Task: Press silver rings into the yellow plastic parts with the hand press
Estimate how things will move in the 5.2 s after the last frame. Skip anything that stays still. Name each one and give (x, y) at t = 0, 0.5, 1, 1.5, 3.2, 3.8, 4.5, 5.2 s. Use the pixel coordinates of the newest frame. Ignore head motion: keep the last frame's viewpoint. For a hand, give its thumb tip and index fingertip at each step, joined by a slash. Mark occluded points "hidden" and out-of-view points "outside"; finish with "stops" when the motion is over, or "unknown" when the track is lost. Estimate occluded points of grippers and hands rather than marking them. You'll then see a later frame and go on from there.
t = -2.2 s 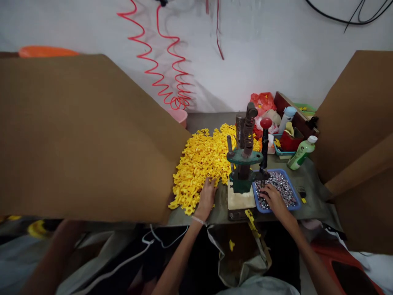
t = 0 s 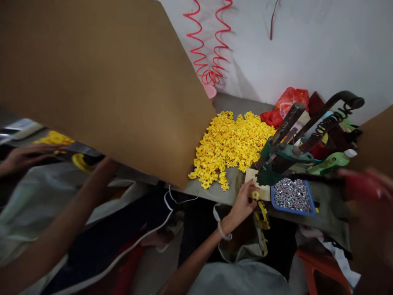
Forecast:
black press lever with red knob: hidden hidden hidden hidden (305, 202) (315, 195) hidden hidden
yellow plastic part: hidden (227, 180) (238, 186) (254, 185) (257, 186) (255, 185) hidden hidden
yellow plastic part: hidden hidden hidden hidden hidden hidden (240, 169) (258, 189)
left hand: (254, 200)/(255, 180) (230, 187)/(230, 188) (238, 190)/(241, 186) (255, 193)/(259, 187) (258, 190)/(254, 180) (256, 188)/(256, 185) (238, 177)/(244, 171) (260, 195)/(261, 186)

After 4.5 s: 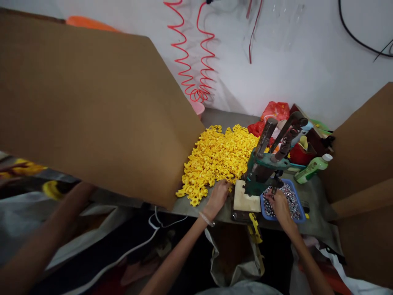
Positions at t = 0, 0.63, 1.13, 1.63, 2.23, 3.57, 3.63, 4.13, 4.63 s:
black press lever with red knob: hidden hidden (307, 165) (290, 212) hidden hidden hidden (292, 149) (297, 197)
yellow plastic part: (230, 182) (248, 200) (248, 198) (248, 200) hidden hidden hidden hidden hidden
yellow plastic part: (217, 190) (217, 190) (217, 190) (217, 190) (219, 191) (248, 199) (248, 199) (249, 197) (244, 197)
left hand: (228, 189)/(233, 183) (251, 207)/(251, 197) (251, 202)/(251, 196) (251, 200)/(250, 191) (220, 192)/(223, 185) (253, 203)/(252, 198) (253, 202)/(252, 196) (252, 199)/(251, 197) (248, 200)/(248, 193)
right hand: (268, 193)/(268, 195) (249, 198)/(249, 197) (329, 158)/(311, 156) (330, 261)/(303, 255) (265, 191)/(262, 191) unknown

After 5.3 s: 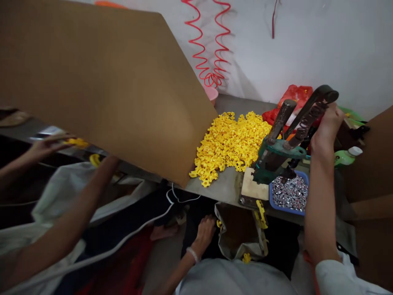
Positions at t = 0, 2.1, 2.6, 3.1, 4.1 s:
black press lever with red knob: (310, 141) (303, 138) (304, 136) hidden hidden
yellow plastic part: hidden hidden hidden (221, 179) (254, 186)
left hand: (215, 224)/(216, 220) (250, 258)/(253, 270) (222, 197)/(220, 188) (224, 180)/(223, 177) (256, 189)/(256, 185)
right hand: (337, 89)/(319, 108) (323, 91)/(308, 108) (341, 123)/(314, 126) (276, 186)/(275, 185) (263, 183)/(260, 184)

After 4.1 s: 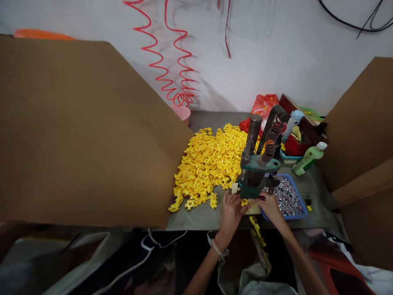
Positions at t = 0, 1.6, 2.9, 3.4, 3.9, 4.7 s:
black press lever with red knob: hidden (290, 206) hidden (283, 147) (297, 204) hidden
yellow plastic part: hidden hidden (218, 194) (218, 194) (218, 194) (234, 200)
left hand: (248, 204)/(247, 200) (248, 210)/(249, 201) (249, 207)/(246, 198) (249, 204)/(248, 200) (250, 213)/(249, 202) (240, 202)/(244, 198)
right hand: (253, 196)/(250, 198) (333, 248)/(309, 237) (262, 212)/(252, 202) (285, 102)/(272, 119) (341, 216)/(318, 199) (260, 205)/(257, 204)

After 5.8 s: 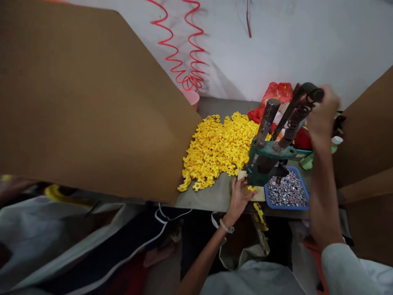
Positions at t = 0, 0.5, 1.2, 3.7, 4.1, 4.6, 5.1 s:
black press lever with red knob: (302, 131) (299, 197) hidden (310, 169) hidden hidden hidden
yellow plastic part: hidden hidden (232, 172) (248, 200) hidden hidden hidden
yellow plastic part: hidden hidden hidden hidden hidden (232, 198) (253, 192)
right hand: (320, 95)/(311, 98) (350, 270)/(311, 253) (277, 183)/(276, 186) (356, 181)/(329, 158) (274, 185)/(273, 185) (275, 183)/(274, 185) (262, 193)/(255, 194)

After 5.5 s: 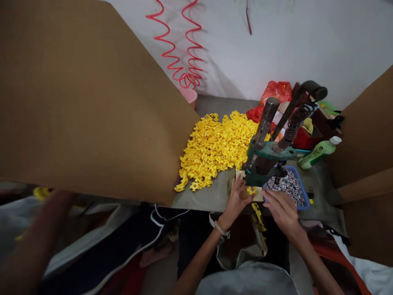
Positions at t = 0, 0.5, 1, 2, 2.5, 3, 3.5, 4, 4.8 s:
black press lever with red knob: hidden (298, 139) (297, 133) hidden hidden (293, 136) (306, 165) (288, 132) (288, 132)
yellow plastic part: hidden hidden hidden (248, 191) (249, 189) (249, 187) (245, 205) hidden hidden
left hand: (253, 194)/(252, 187) (253, 190)/(252, 184) (239, 196)/(247, 184) (251, 196)/(251, 187) (253, 195)/(251, 187) (252, 190)/(251, 183) (245, 203)/(248, 189) (214, 179)/(215, 178) (252, 196)/(251, 187)
right hand: (269, 200)/(263, 190) (327, 105)/(290, 107) unknown

